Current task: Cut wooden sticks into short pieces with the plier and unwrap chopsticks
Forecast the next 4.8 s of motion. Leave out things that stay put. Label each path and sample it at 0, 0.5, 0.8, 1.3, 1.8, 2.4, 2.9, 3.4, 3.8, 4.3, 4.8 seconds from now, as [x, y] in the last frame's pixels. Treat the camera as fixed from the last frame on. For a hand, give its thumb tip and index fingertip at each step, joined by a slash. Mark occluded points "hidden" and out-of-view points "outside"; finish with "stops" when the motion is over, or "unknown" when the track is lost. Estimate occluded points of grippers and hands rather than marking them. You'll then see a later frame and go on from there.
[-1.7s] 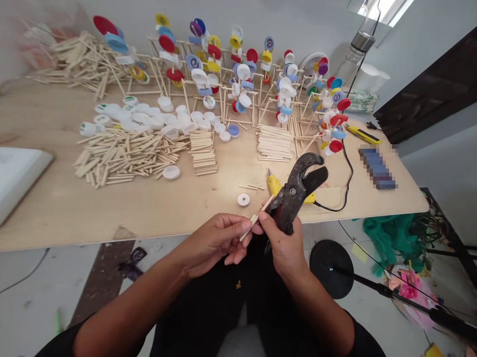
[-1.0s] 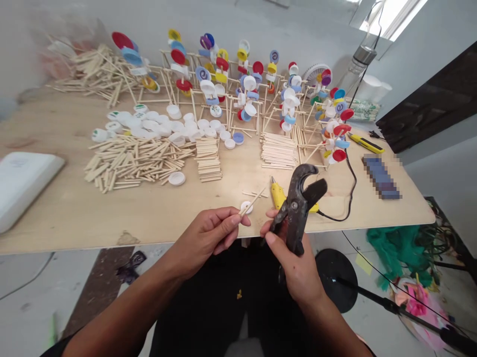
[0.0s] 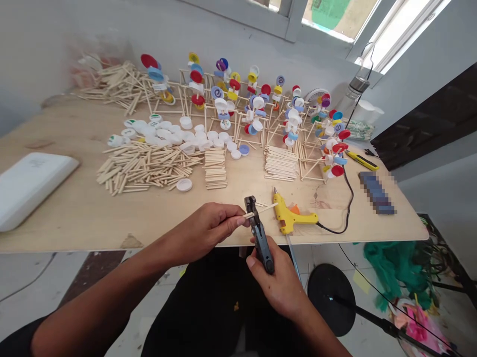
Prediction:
black cutting pliers: [259, 232] [257, 231] [256, 232] [254, 234] [252, 233] [251, 236] [252, 235] [252, 236] [251, 242] [249, 243] [250, 247]
long wooden stick: [261, 210] [259, 210] [257, 210] [254, 211] [253, 211] [255, 216] [255, 217] [256, 219] [256, 223] [253, 225] [252, 226]
left hand: [249, 220]/[246, 235] [249, 218]/[248, 232] [249, 217]/[247, 231] [243, 218]/[243, 232] [239, 218]/[239, 230] [234, 227]/[239, 220] [236, 227]/[241, 218] [233, 223]/[240, 221] [237, 231]/[243, 227] stops
right hand: [250, 260]/[248, 246] [250, 257]/[249, 253] [249, 257]/[248, 255] [246, 256]/[246, 256] [244, 253]/[245, 261] [242, 257]/[247, 266] [244, 258]/[249, 266] [245, 265]/[249, 270] [245, 268]/[248, 273] [244, 269]/[245, 275] [245, 271]/[250, 284]

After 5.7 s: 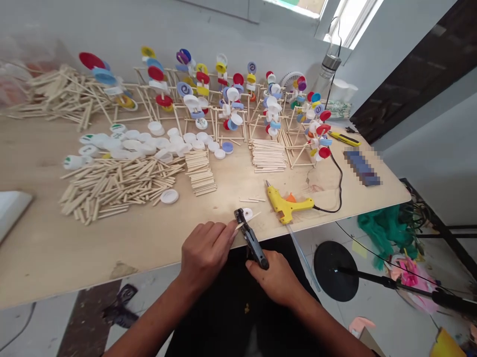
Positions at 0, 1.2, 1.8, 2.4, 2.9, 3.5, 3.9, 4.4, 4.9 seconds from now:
black cutting pliers: [250, 238] [252, 242] [252, 243] [249, 246] [248, 250] [250, 254] stops
long wooden stick: [249, 220] [255, 223] [253, 224] [250, 226] [248, 231] [252, 232] [257, 235] [256, 234] [255, 231]
left hand: [235, 230]/[238, 226] [238, 236]/[241, 231] [230, 235]/[238, 228] [229, 236]/[234, 236] [234, 244]/[233, 250] [234, 242]/[235, 244] [241, 246]/[241, 261] [239, 245]/[239, 259] [237, 245]/[240, 242]
right hand: [249, 265]/[259, 276] [249, 272]/[256, 277] [250, 272]/[253, 277] [247, 273]/[250, 276] [247, 278]/[252, 280] [243, 296]/[250, 296] [252, 287]/[263, 285] [249, 285]/[264, 287] [246, 277]/[261, 287]

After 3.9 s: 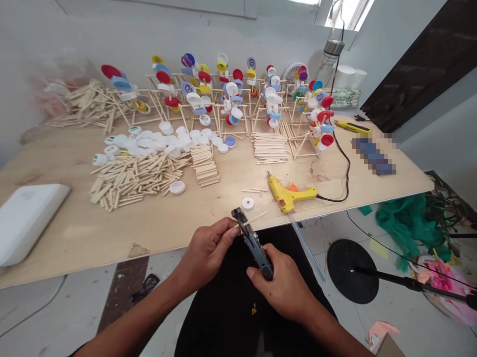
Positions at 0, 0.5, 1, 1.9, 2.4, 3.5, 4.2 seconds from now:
black cutting pliers: [252, 242] [251, 241] [251, 239] [251, 241] [251, 237] [251, 232] [251, 232]
long wooden stick: [253, 219] [254, 218] [252, 216] [253, 217] [252, 213] [253, 207] [252, 208]
left hand: [237, 229]/[238, 243] [236, 228]/[237, 242] [234, 228]/[238, 227] [238, 224]/[237, 241] [234, 227]/[237, 238] [238, 217]/[239, 232] [235, 220]/[239, 223]
right hand: [252, 271]/[262, 270] [248, 269]/[263, 272] [246, 262]/[261, 271] [249, 265]/[265, 267] [247, 263]/[263, 265] [247, 257]/[263, 258] [245, 256]/[260, 260]

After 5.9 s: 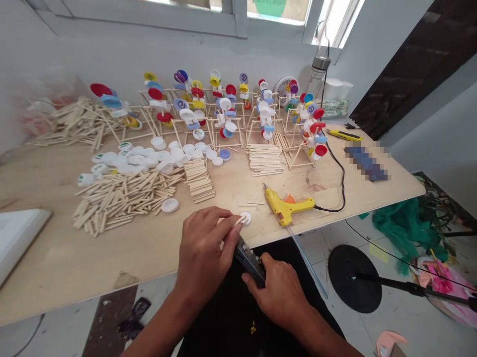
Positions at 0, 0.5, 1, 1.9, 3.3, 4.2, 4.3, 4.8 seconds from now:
black cutting pliers: [249, 259] [250, 266] [253, 256] [262, 250] [266, 253] [269, 253] [268, 254] [272, 249]
left hand: [237, 225]/[242, 224] [244, 223]/[249, 224] [213, 204]/[212, 204] [215, 208]/[217, 208] [207, 205]/[206, 207] [211, 204]/[211, 206] [209, 204]/[209, 208] [223, 210]/[226, 206]
right hand: [248, 275]/[258, 276] [247, 279]/[258, 276] [255, 281]/[266, 284] [257, 277]/[266, 281] [257, 283]/[266, 291] [262, 283]/[269, 290] [261, 283]/[269, 290] [261, 276]/[270, 285]

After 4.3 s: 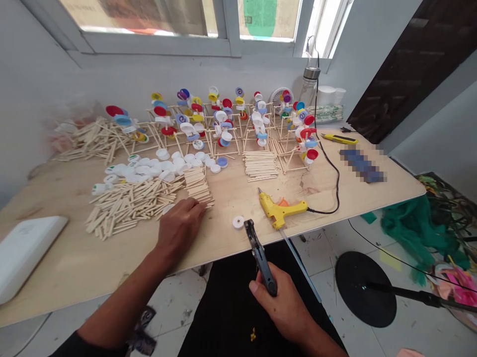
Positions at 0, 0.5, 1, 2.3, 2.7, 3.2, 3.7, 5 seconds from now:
black cutting pliers: [259, 256] [264, 251] [293, 240] [315, 226] [316, 235] stops
yellow hot glue gun: [278, 210] [278, 210] [277, 210] [321, 192] stops
left hand: [204, 209]/[206, 213] [216, 214]/[220, 210] [264, 220]/[263, 225] [241, 197]/[242, 194] [255, 179]/[254, 183] [253, 182]/[255, 185] [253, 175]/[254, 179] [256, 180]/[255, 181]
right hand: [252, 284]/[260, 291] [252, 278]/[260, 286] [275, 257]/[273, 254] [298, 241]/[296, 245] [300, 250]/[296, 252] [300, 246]/[296, 251] stops

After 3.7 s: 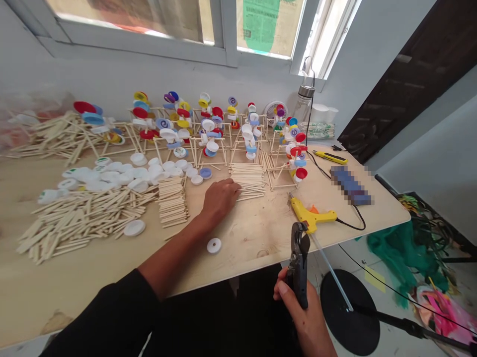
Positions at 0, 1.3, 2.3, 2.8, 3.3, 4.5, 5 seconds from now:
black cutting pliers: [300, 263] [299, 265] [301, 269] [290, 271] stops
short wooden stick piece: hidden hidden hidden [147, 223] [158, 233] [136, 238] [148, 239]
left hand: [238, 192]/[239, 195] [241, 197]/[239, 198] [237, 184]/[233, 193] [162, 225]/[149, 237] [166, 228]/[161, 230] [141, 240]/[142, 224] [150, 246]/[150, 229]
right hand: [281, 278]/[277, 279] [281, 281]/[278, 281] [283, 287]/[280, 288] [269, 291]/[269, 291] [269, 290]/[268, 291] [265, 287]/[266, 288] [266, 288]/[266, 290]

